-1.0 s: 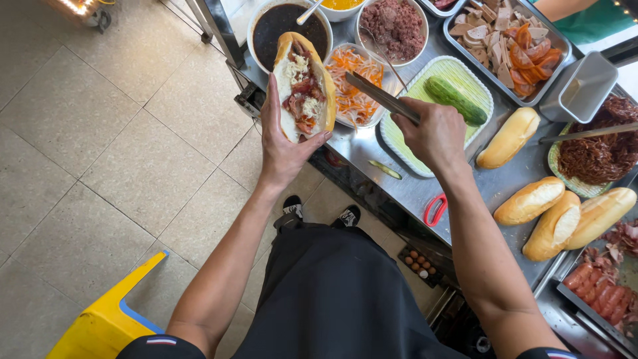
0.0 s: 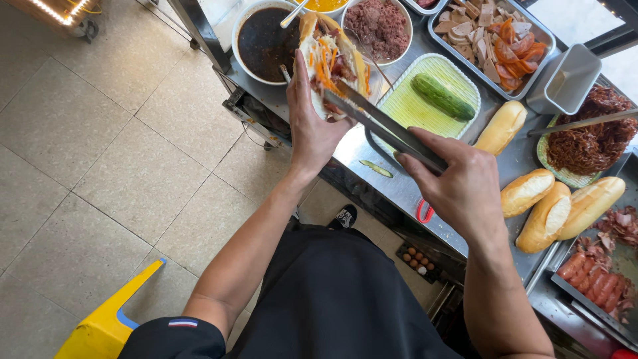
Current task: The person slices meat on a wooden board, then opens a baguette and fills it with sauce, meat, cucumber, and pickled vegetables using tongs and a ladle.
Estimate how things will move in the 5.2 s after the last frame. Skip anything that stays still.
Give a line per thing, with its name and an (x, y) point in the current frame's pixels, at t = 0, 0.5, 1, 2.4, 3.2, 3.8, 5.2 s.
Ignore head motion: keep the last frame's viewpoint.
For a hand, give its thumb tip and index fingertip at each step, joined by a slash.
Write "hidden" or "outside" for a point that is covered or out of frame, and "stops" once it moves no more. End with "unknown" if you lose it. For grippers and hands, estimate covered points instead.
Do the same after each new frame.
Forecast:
filled baguette sandwich: (333, 64) (339, 72) (322, 80) (249, 108) (266, 57) (265, 87) (281, 61)
metal tongs: (384, 126) (404, 94) (437, 116) (338, 137) stops
metal ladle with dark handle: (286, 75) (286, 75) hidden (298, 46) (333, 71) (308, 54) (327, 64)
bunch of pickled carrot and daikon shreds: (325, 66) (335, 90) (318, 89) (247, 119) (254, 109) (261, 100) (275, 66)
left hand: (364, 118)/(296, 54) (368, 132)/(305, 64) (347, 133)/(284, 65) (280, 153)/(217, 101) (309, 95)/(231, 40) (306, 145)/(221, 70) (313, 101)/(244, 41)
right hand: (403, 155)/(416, 127) (414, 132)/(429, 105) (436, 152)/(456, 138) (347, 57)/(350, 45) (435, 84)/(429, 81) (433, 119)/(438, 97) (429, 108)/(424, 96)

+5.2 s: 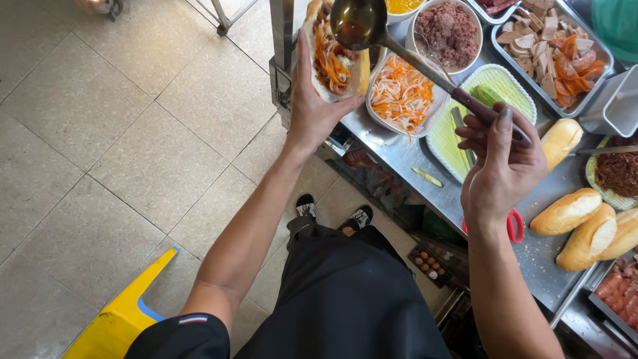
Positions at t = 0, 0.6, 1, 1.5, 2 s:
filled baguette sandwich: (337, 56) (310, 95) (327, 105) (497, 178) outside
metal ladle with dark handle: (429, 70) (399, 73) (377, 96) (393, 122) hidden
bunch of pickled carrot and daikon shreds: (330, 60) (306, 102) (321, 113) (484, 186) outside
left hand: (365, 100)/(301, 32) (336, 146)/(277, 77) (340, 162)/(293, 86) (473, 219)/(467, 149) outside
right hand: (506, 118)/(498, 105) (449, 120)/(448, 105) (384, 133)/(392, 117) (486, 224)/(483, 193) outside

